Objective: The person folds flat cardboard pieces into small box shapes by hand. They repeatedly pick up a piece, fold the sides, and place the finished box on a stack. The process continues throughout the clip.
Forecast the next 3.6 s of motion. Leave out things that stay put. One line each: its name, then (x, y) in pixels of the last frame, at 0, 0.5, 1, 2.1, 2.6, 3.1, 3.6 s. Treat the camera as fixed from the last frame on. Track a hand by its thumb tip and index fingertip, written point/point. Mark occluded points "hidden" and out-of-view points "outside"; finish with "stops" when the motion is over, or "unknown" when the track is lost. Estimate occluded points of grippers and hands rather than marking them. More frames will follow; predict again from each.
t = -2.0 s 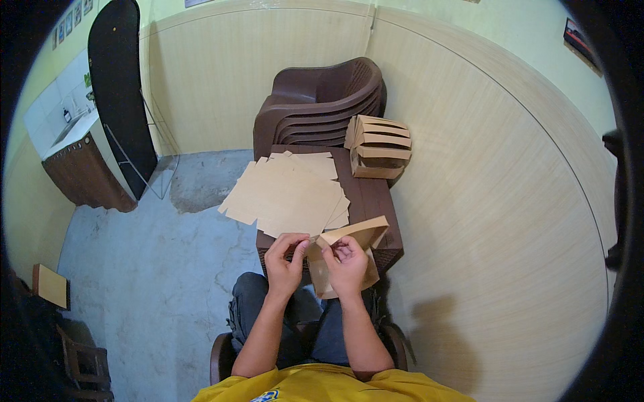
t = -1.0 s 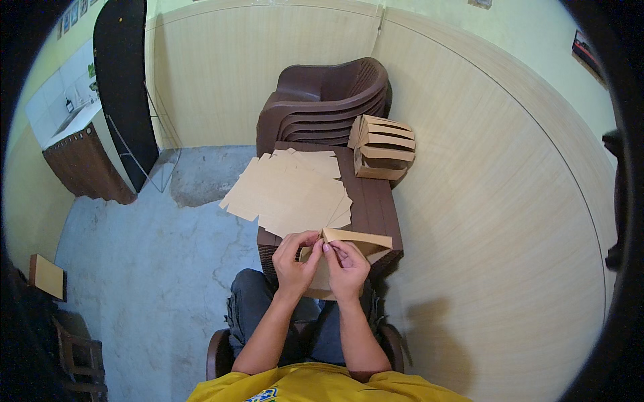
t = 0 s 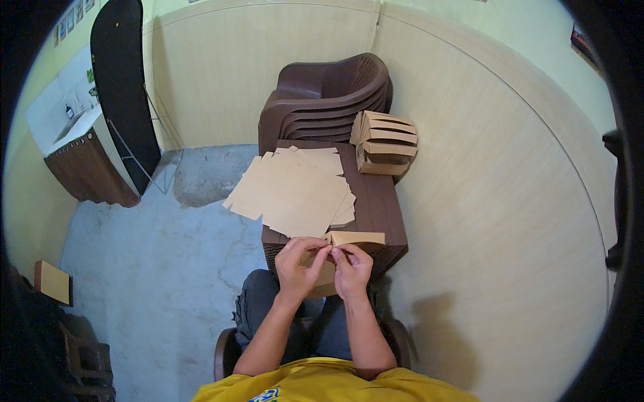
folded cardboard box: (342, 257) (338, 266) (350, 258) (349, 252) (350, 252) (340, 230) (339, 240)
left hand: (327, 247)/(322, 244) (321, 249)/(319, 240) (324, 253)/(323, 248) (312, 238)/(310, 227) (330, 248)/(329, 230) (324, 249)/(325, 226) (331, 254)/(321, 232)
right hand: (331, 250)/(333, 244) (331, 250)/(331, 242) (332, 245)/(330, 240) (331, 245)/(330, 234) (333, 244)/(337, 233) (333, 243)/(331, 242) (344, 243)/(348, 241)

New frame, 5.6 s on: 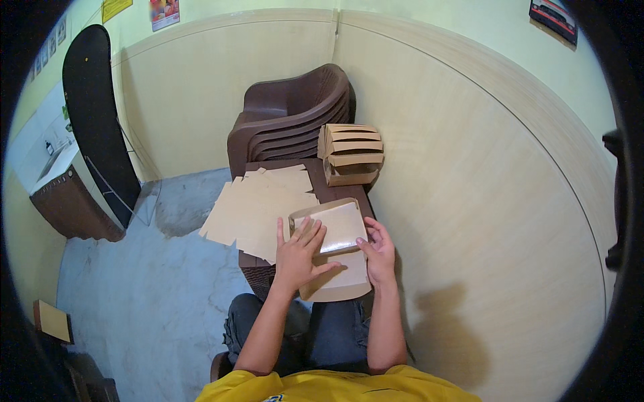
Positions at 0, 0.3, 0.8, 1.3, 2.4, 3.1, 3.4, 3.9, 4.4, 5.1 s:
folded cardboard box: (334, 249) (340, 248) (350, 227) (360, 208) (366, 208) stops
pile of flat cardboard sheets: (258, 209) (258, 209) (258, 209) (258, 209) (265, 207) (272, 205) (278, 204) (280, 200) (280, 178) (280, 178)
left hand: (325, 251)/(319, 227) (330, 246)/(327, 229) (339, 228)/(333, 211) (346, 227)/(334, 204) (291, 266)/(277, 239) (258, 217)/(229, 207) (258, 216)/(239, 197) (264, 221)/(251, 204) (278, 242)/(268, 230) (275, 218)/(269, 213)
right hand: (353, 241)/(363, 219) (360, 238)/(359, 225) (374, 230)/(390, 206) (385, 228)/(399, 223) (299, 249)/(301, 232) (306, 214)/(322, 201) (316, 230)/(325, 216) (298, 246)/(310, 213) (300, 240)/(300, 226) (306, 216)/(317, 204)

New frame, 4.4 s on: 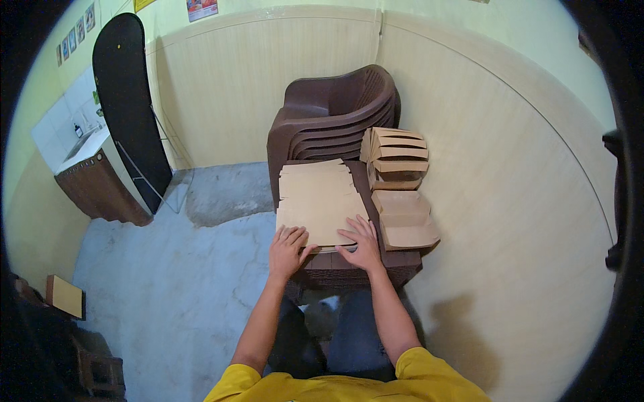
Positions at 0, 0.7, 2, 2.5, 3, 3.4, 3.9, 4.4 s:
flat cardboard sheet: (319, 205) (322, 199) (291, 228) stops
left hand: (315, 247)/(306, 234) (313, 222)/(308, 217) (325, 228)/(326, 211) stops
right hand: (337, 247)/(338, 232) (345, 223)/(358, 211) (333, 232)/(342, 230) (333, 201)/(343, 201) (333, 238)/(345, 241) (333, 201)/(341, 202) (334, 246)/(337, 233) (331, 245)/(336, 227)

